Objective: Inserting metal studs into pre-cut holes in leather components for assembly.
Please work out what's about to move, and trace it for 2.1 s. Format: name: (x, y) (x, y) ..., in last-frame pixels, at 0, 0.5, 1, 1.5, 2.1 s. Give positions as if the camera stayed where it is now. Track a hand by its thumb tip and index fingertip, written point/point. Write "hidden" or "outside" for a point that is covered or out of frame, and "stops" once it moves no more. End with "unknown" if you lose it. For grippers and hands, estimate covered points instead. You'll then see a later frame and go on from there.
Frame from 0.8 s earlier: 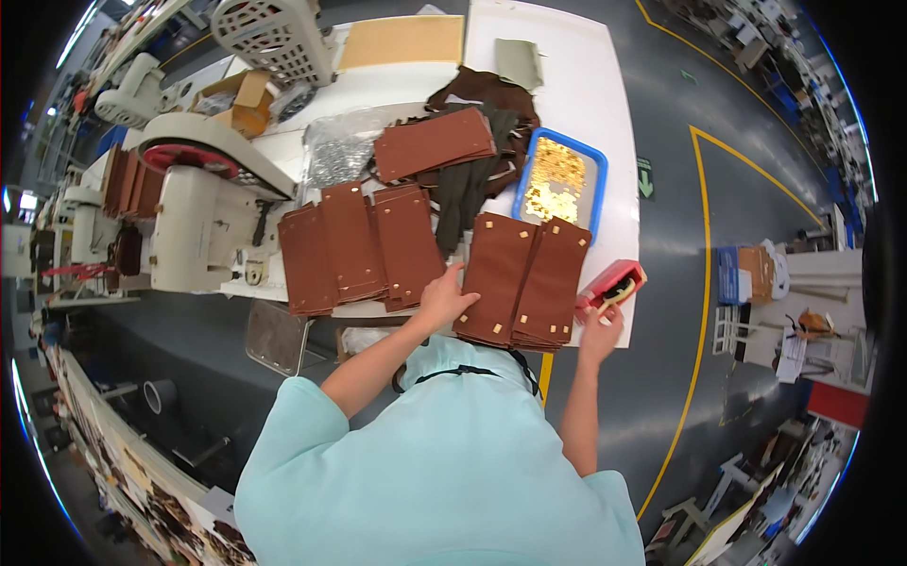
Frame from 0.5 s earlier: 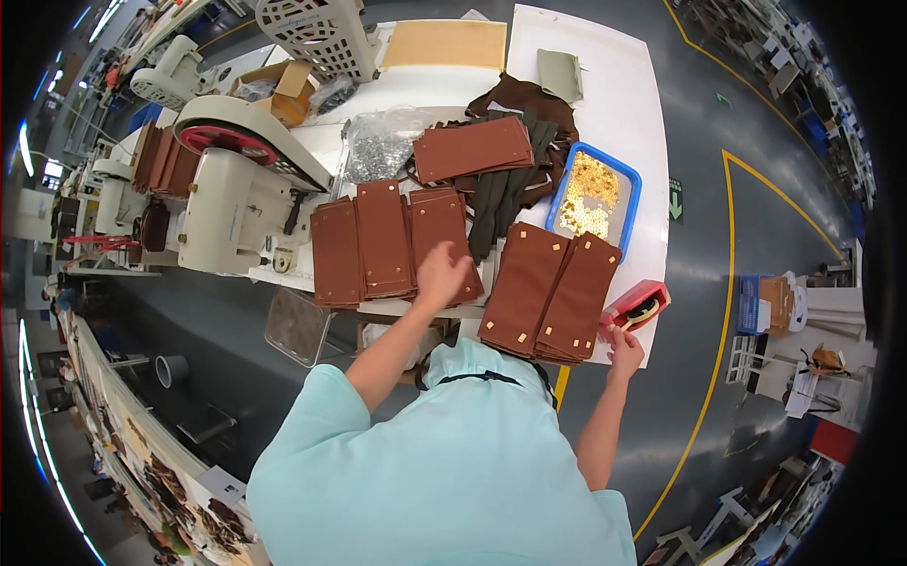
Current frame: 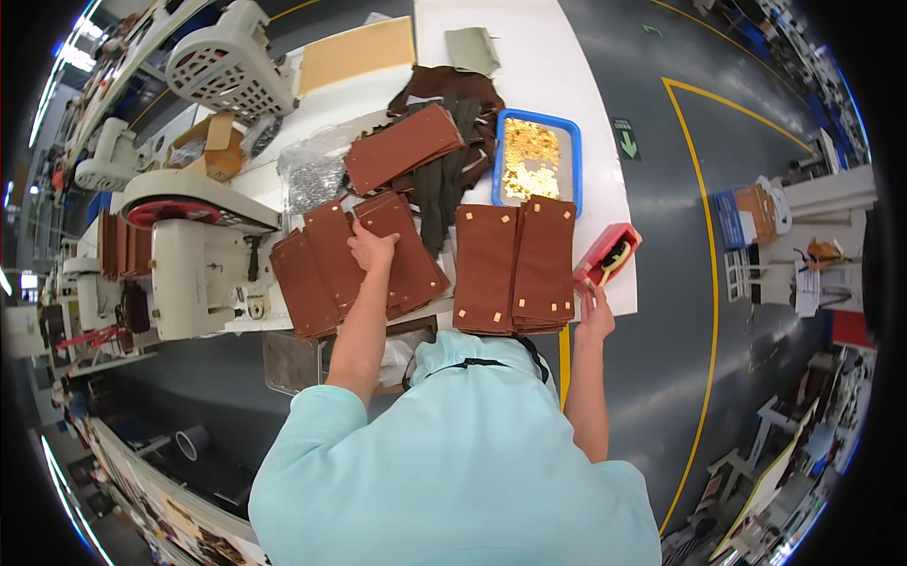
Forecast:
brown leather panel with metal studs: (404, 255) (400, 259) (454, 243) (564, 256) (574, 259)
left hand: (396, 237)/(354, 221) (376, 217)/(358, 215) (408, 209)/(409, 203) (492, 261)/(500, 254) (508, 271)/(516, 253)
right hand: (598, 285)/(594, 285) (588, 287)/(586, 286) (595, 291)/(589, 290) (514, 272)/(508, 270) (521, 270)/(514, 270)

